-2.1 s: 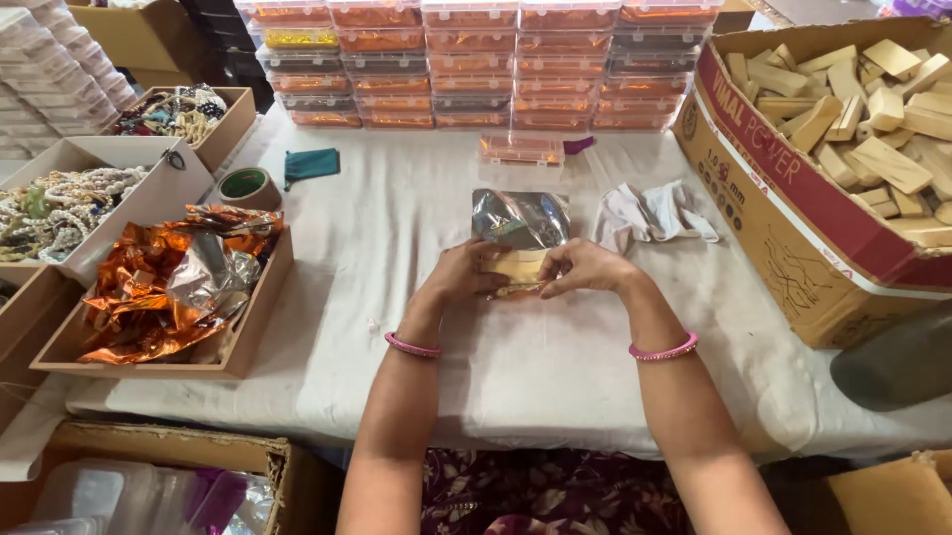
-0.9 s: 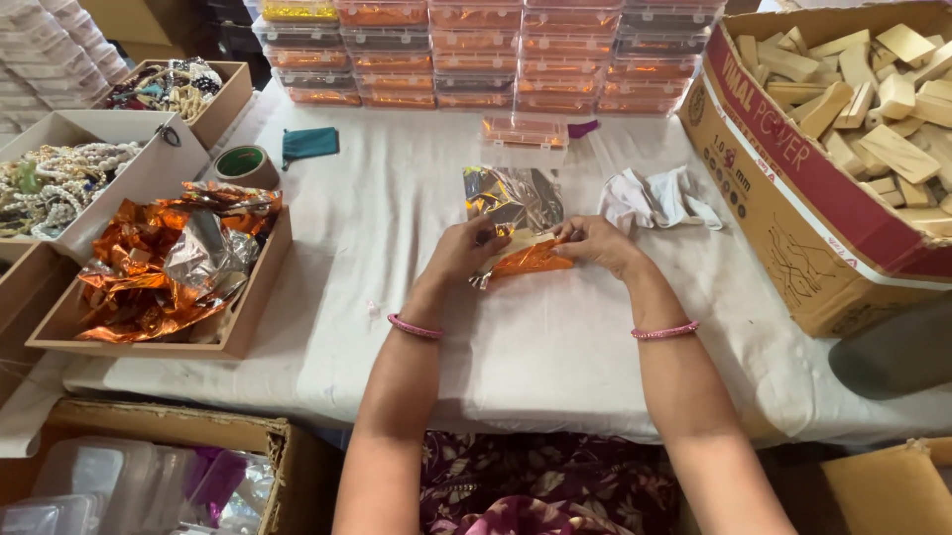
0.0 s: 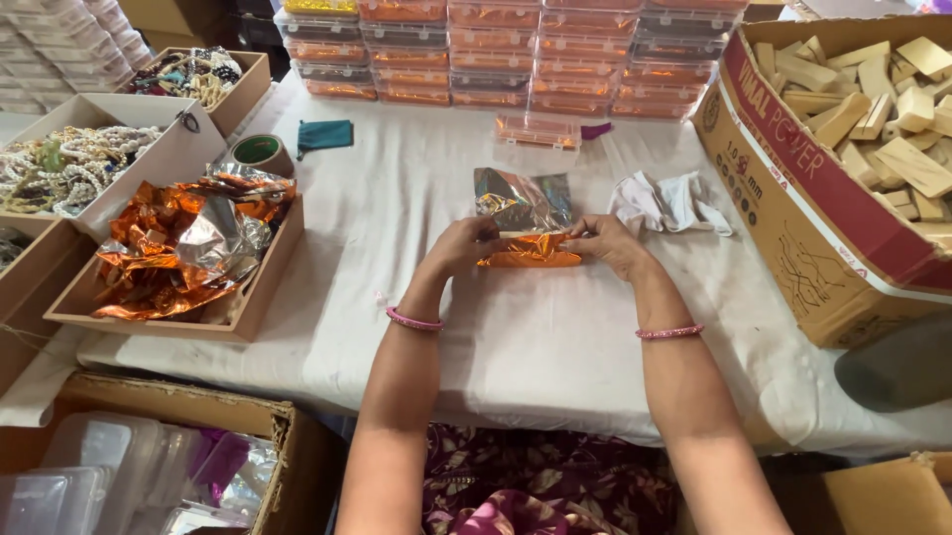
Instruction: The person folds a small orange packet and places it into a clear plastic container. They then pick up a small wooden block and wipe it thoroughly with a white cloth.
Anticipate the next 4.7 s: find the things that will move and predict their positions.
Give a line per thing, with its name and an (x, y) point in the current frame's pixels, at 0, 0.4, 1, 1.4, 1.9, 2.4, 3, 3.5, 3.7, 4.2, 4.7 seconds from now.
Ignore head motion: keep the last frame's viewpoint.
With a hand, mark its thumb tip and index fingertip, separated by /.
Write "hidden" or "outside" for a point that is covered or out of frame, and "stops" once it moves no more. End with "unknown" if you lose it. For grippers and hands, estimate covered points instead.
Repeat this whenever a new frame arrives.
orange and silver foil packet: (525, 226) (529, 228) (532, 232) (533, 234) (530, 231) (521, 234) (530, 232) (541, 240) (540, 244) stops
left hand: (508, 245)/(491, 245) (512, 239)/(506, 230) (531, 241)/(514, 235) (528, 241)/(524, 236) (527, 245)/(525, 242) (487, 262)/(490, 223) (543, 282)/(533, 254) (535, 265)/(530, 236) (532, 271)/(523, 252) (535, 277)/(532, 243) (528, 269)/(521, 240)
right hand: (563, 247)/(570, 240) (556, 242)/(567, 241) (557, 241)/(564, 234) (561, 232)/(569, 233) (542, 269)/(543, 250) (545, 267)/(543, 247) (550, 262)/(542, 246) (564, 245)/(551, 233) (566, 237)/(554, 235) (590, 213)/(589, 224) (560, 255)/(556, 234)

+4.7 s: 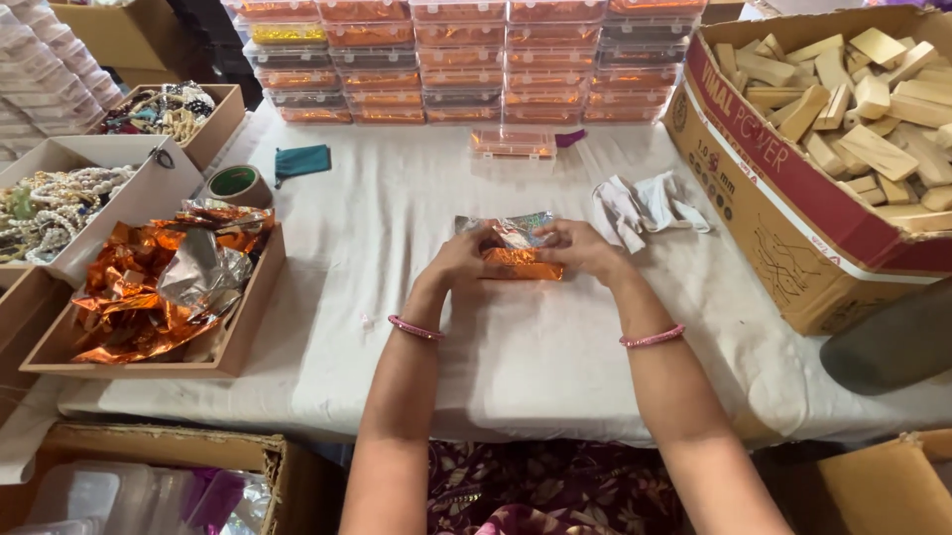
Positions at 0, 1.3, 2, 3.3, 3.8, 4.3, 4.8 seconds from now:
left hand: (508, 273)/(500, 245) (500, 252)/(500, 246) (496, 244)/(495, 244) (518, 273)/(513, 244) (507, 239)/(507, 236) (490, 229)/(468, 200) (502, 241)/(483, 221)
right hand: (540, 257)/(534, 237) (528, 234)/(529, 231) (526, 264)/(519, 247) (550, 221)/(563, 218) (555, 225)/(553, 229) (544, 243)/(555, 218) (547, 250)/(553, 224)

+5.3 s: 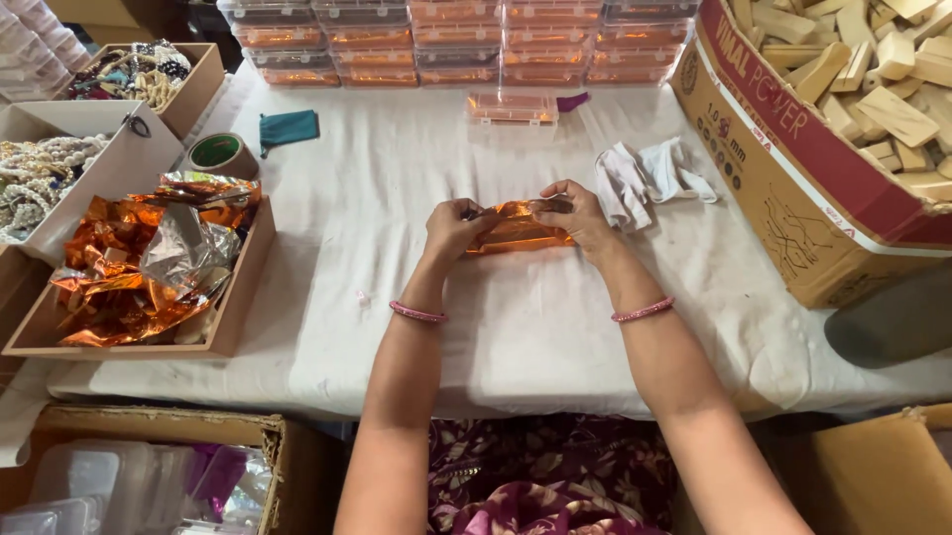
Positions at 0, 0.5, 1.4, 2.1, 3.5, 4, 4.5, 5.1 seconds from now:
orange and silver foil packet: (518, 227) (522, 233) (506, 237) (494, 231) (499, 220) (491, 225) (510, 225) (534, 227)
left hand: (497, 217)/(486, 223) (497, 221)/(483, 223) (497, 219)/(485, 218) (474, 223)/(477, 217) (462, 227)/(468, 191) (461, 222)/(468, 214) (500, 231)/(503, 203) (510, 235)/(510, 226)
right hand: (536, 215)/(544, 195) (545, 216)/(551, 192) (519, 256)/(517, 208) (516, 244)/(513, 220) (526, 235)/(520, 211) (521, 239)/(517, 217) (525, 230)/(521, 227) (571, 183)/(577, 186)

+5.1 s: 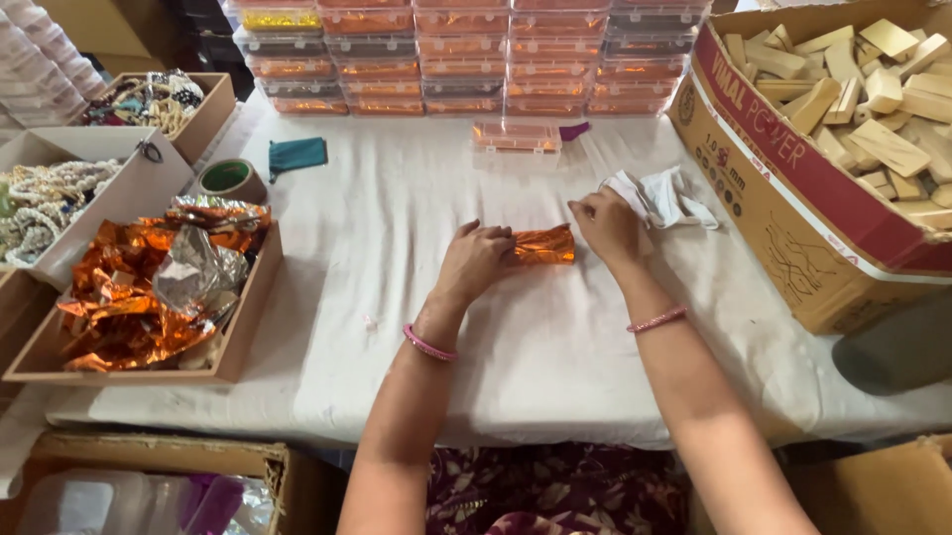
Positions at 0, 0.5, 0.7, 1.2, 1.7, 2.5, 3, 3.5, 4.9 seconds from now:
orange and silver foil packet: (535, 247) (548, 266) (548, 272) (553, 240) (533, 229) (529, 231) (524, 231) (522, 232) (523, 174)
clear plastic container: (516, 140) (516, 140) (548, 137) (548, 163) (532, 179) stops
left hand: (513, 255)/(512, 246) (519, 273)/(522, 265) (514, 279)/(521, 269) (531, 251)/(533, 242) (521, 250)/(514, 227) (517, 243)/(512, 232) (522, 245)/(513, 231) (517, 217)/(515, 204) (514, 189)/(503, 139)
right hand: (571, 205)/(576, 207) (534, 202)/(541, 167) (532, 199)/(545, 166) (544, 199)/(549, 193) (546, 206)/(542, 190) (552, 224)/(553, 223) (540, 246)/(527, 223) (548, 231)/(531, 220) (553, 173)/(539, 159)

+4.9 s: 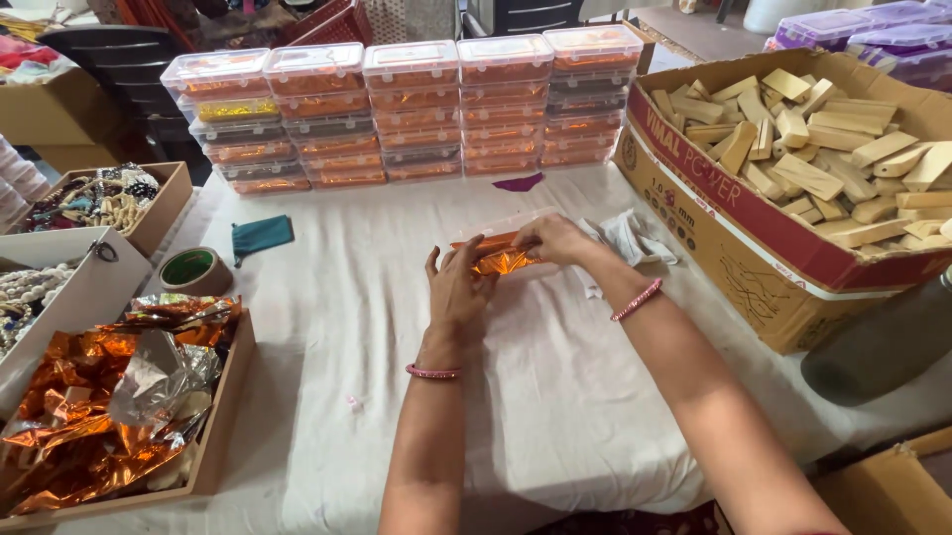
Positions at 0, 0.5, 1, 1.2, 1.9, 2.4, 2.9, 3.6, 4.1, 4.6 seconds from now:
purple foil scrap: (519, 183) (519, 183) (519, 183) (519, 183) (519, 183) (519, 183) (519, 183) (524, 190) (397, 180) (369, 183)
left hand: (496, 280)/(480, 233) (494, 269)/(479, 249) (490, 268)/(480, 254) (484, 261)/(479, 260) (477, 258)/(472, 249) (483, 268)/(478, 258) (483, 265)/(470, 276) (520, 297)/(507, 268) (512, 301)/(509, 272) (547, 347)/(548, 325)
right hand: (530, 254)/(515, 242) (532, 254)/(521, 245) (526, 267)/(522, 254) (518, 261)/(517, 251) (511, 256)/(518, 252) (512, 268)/(517, 263) (580, 242)/(576, 255) (528, 209)/(530, 204) (449, 249)/(427, 211) (523, 287)/(513, 275)

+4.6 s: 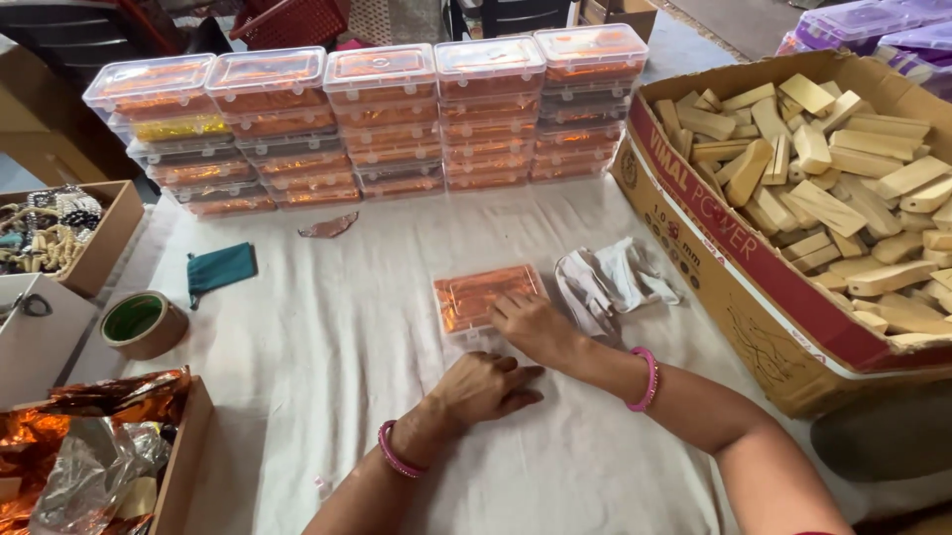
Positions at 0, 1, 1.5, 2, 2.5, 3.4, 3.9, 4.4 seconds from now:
orange and silver foil packet: (488, 299) (572, 193) stops
clear plastic container: (489, 302) (573, 193) stops
white cloth: (613, 284) (613, 284) (613, 284) (613, 284) (613, 284) (613, 284) (518, 285) (422, 373)
small wooden block: hidden hidden hidden hidden hidden (472, 324) (439, 311) (444, 361)
left hand: (533, 401)/(535, 374) (541, 398)/(542, 373) (538, 401)/(540, 375) (547, 403)/(549, 377) (543, 405)/(544, 379) (455, 284)/(464, 292) (411, 282)/(427, 282) (434, 304)/(446, 298)
right hand: (509, 326)/(498, 312) (584, 210)/(576, 199) (784, 173)/(796, 157) (794, 178)/(807, 179) (825, 190)/(799, 178) (481, 292)/(501, 266) (544, 283)/(523, 262) (451, 394)/(439, 376)

